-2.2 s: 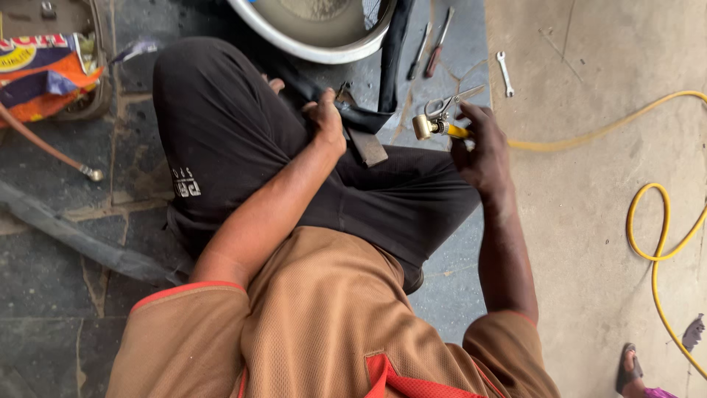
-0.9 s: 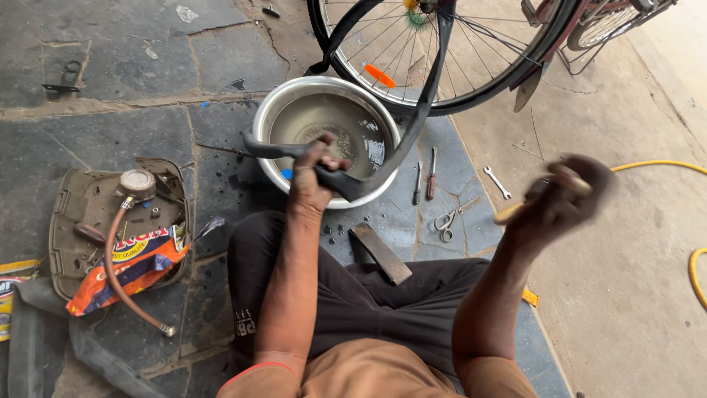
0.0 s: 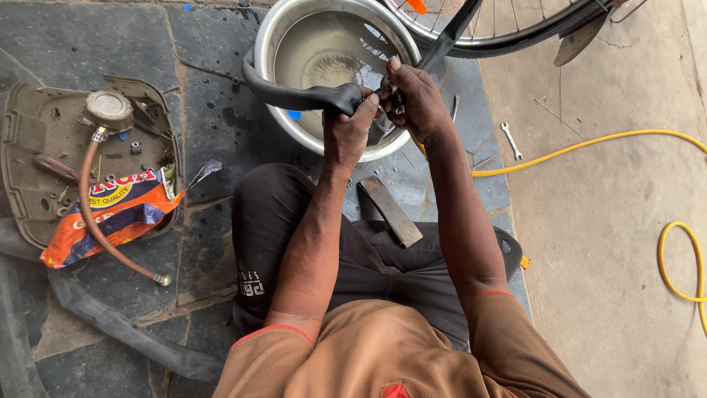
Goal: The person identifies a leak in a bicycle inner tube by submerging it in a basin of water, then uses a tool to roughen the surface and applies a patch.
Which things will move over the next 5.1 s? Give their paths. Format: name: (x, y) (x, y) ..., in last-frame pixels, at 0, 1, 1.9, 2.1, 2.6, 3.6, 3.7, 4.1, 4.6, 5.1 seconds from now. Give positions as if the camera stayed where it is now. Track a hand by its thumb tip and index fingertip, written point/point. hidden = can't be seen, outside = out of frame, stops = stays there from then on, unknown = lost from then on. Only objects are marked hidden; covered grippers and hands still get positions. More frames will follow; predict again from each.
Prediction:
black bicycle inner tube: (326, 98) (318, 93) (340, 122) (340, 127) (302, 101) (382, 202) (391, 201) (406, 179) (516, 139) (468, 141)
yellow air hose with brass nozzle: (525, 165) (513, 165) (511, 176) (500, 183) (495, 184) (479, 183) stops
left hand: (375, 96)/(376, 101) (363, 94)/(370, 106) (324, 88)/(323, 87) (318, 88)/(315, 89) (214, 46)/(224, 49) (271, 48)/(294, 45) (305, 54)/(325, 46) (371, 61)/(385, 64) (468, 94)/(463, 57) (422, 135)/(401, 119)
right hand: (397, 57)/(388, 85) (367, 67)/(366, 94) (359, 183)/(365, 171) (359, 225)/(367, 211) (373, 218)/(373, 202) (490, 221)/(489, 195) (503, 216)/(494, 193) (408, 249)/(435, 207) (548, 194)/(542, 188) (526, 171)/(516, 181)

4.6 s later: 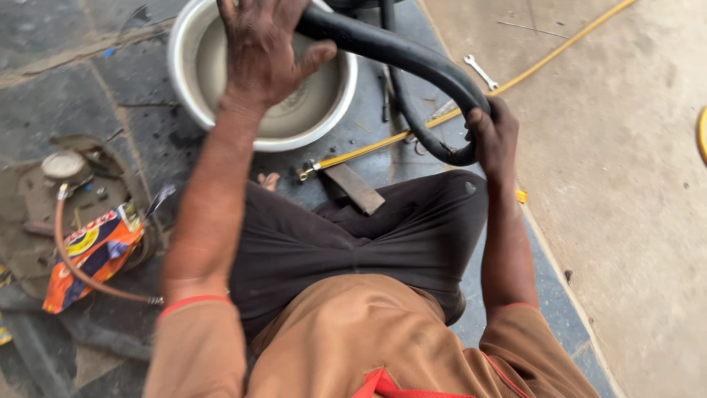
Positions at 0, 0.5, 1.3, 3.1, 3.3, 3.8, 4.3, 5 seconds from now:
black bicycle inner tube: (409, 57) (397, 74) (414, 40) (481, 123) (438, 117) (452, 49) (420, 3) (300, 32)
left hand: (320, 29)/outside (341, 85)/(320, 76) outside (323, 22)/(316, 22) (336, 18)/(334, 11) (348, 31)/outside outside (306, 67)/(304, 52)
right hand: (476, 105)/(480, 100) (474, 86)/(470, 100) (530, 78)/(524, 94) (557, 74)/(547, 91) (576, 75)/(562, 88) (574, 88)/(563, 105) (538, 123)/(531, 133) (313, 140)/(306, 134)

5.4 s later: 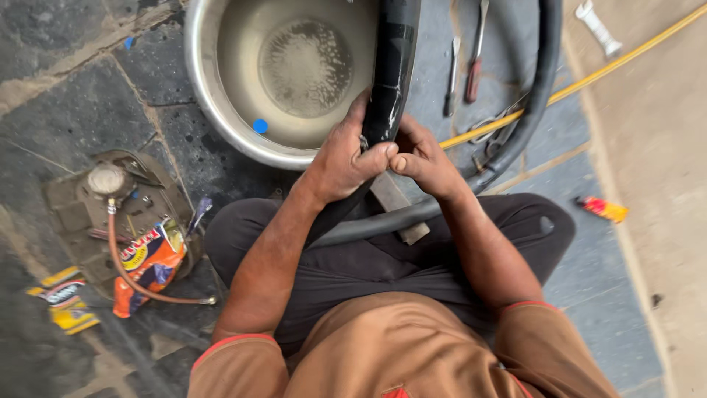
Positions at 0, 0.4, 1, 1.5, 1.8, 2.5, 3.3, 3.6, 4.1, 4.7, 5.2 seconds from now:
black bicycle inner tube: (387, 94) (390, 91) (396, 96) (401, 98) (388, 98) (375, 100) (371, 98) (372, 97) (362, 96) (385, 87) (363, 88)
left hand: (390, 150)/(379, 83) (389, 149)/(396, 100) (399, 146)/(387, 86) (396, 122)/(386, 90) (382, 100)/(375, 81) (357, 83)/(363, 82) (349, 87)/(362, 84) (372, 86)/(364, 85) (343, 86)/(344, 89) (363, 93)/(366, 88) (346, 82)/(343, 76)
right hand: (397, 167)/(373, 113) (408, 164)/(381, 124) (420, 142)/(398, 109) (373, 179)/(374, 120) (365, 160)/(370, 122) (350, 151)/(361, 124) (347, 153)/(355, 122) (346, 153)/(355, 115) (342, 152)/(350, 126) (390, 165)/(363, 150) (370, 170)/(337, 154)

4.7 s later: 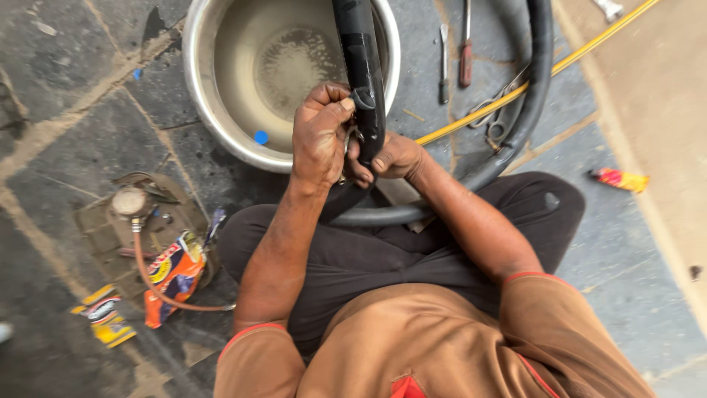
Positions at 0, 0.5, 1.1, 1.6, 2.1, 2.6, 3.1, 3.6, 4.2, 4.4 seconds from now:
black bicycle inner tube: (368, 94) (345, 98) (296, 145) (287, 105) (265, 130) (265, 109) (256, 45) (264, 59) (276, 64) (314, 66)
left hand: (347, 102)/(349, 97) (328, 94)/(326, 88) (245, 82)/(257, 74) (250, 76)/(250, 63) (231, 59)/(255, 38) (227, 71)/(247, 28) (235, 66)/(243, 46) (243, 70)/(247, 52) (257, 70)/(258, 52) (300, 63)/(298, 51)
right hand: (382, 167)/(355, 155) (359, 174)/(328, 162) (475, 122)/(491, 113) (476, 115)/(483, 106) (477, 105)/(474, 105) (471, 106)/(468, 100) (462, 114)/(463, 107) (457, 107)/(468, 95) (476, 64)/(490, 64) (478, 55)/(489, 55)

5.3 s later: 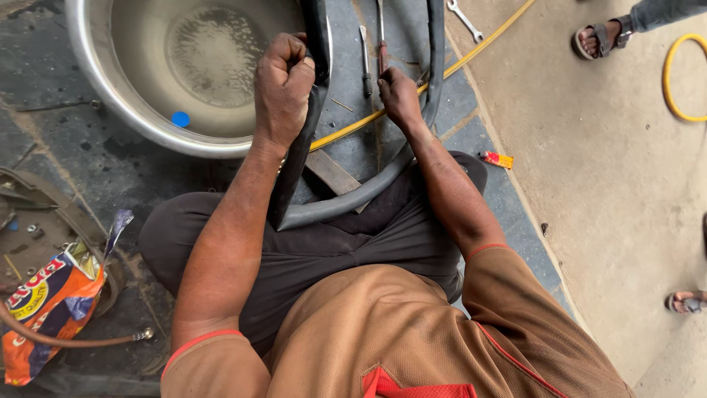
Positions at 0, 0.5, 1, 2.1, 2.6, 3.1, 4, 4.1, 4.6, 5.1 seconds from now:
black bicycle inner tube: (318, 77) (312, 27) (312, 18) (296, 7) (286, 2) (315, 6) (299, 18) (298, 16) (310, 39) (325, 37)
left hand: (306, 63)/(301, 73) (302, 48)/(295, 50) (304, 45)/(299, 43) (279, 40)/(280, 43) (278, 33)/(280, 35) (309, 41)/(304, 35) (299, 26)/(297, 48) (301, 26)/(298, 46) (315, 64)/(318, 33) (329, 75)/(321, 56)
right hand: (379, 81)/(382, 79) (374, 80)/(379, 73) (377, 82)/(371, 82) (309, 40)/(288, 50) (300, 29)/(288, 64) (317, 38)/(299, 38) (310, 54)/(303, 65) (311, 53)/(308, 66) (360, 46)/(347, 60) (347, 38)/(337, 41)

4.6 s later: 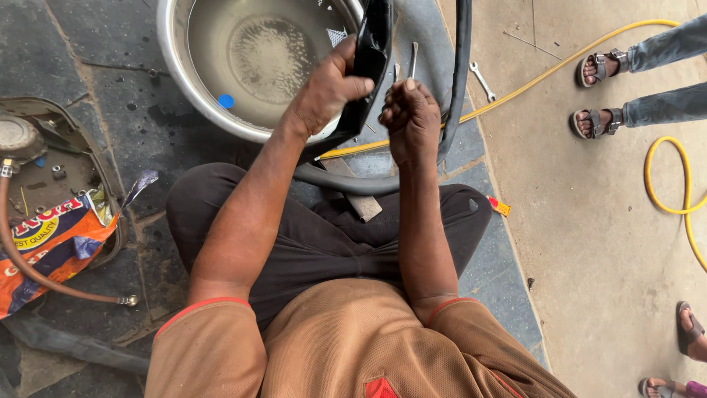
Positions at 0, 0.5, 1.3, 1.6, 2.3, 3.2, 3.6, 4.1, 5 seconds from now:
black bicycle inner tube: (371, 64) (378, 67) (384, 59) (384, 53) (384, 31) (383, 31) (387, 42) (376, 58) (374, 55)
left hand: (370, 85)/(379, 60) (374, 100)/(370, 82) (371, 87)/(374, 81) (375, 87)/(375, 79) (370, 75)/(376, 63) (364, 72)/(368, 63) (369, 74)/(373, 65) (362, 73)/(366, 66) (368, 79)/(367, 77)
right hand: (410, 80)/(396, 89) (398, 72)/(388, 73) (379, 83)/(382, 73) (391, 68)/(386, 69) (383, 70)/(388, 63) (383, 64)/(380, 61) (386, 75)/(388, 62) (664, 52)/outside outside

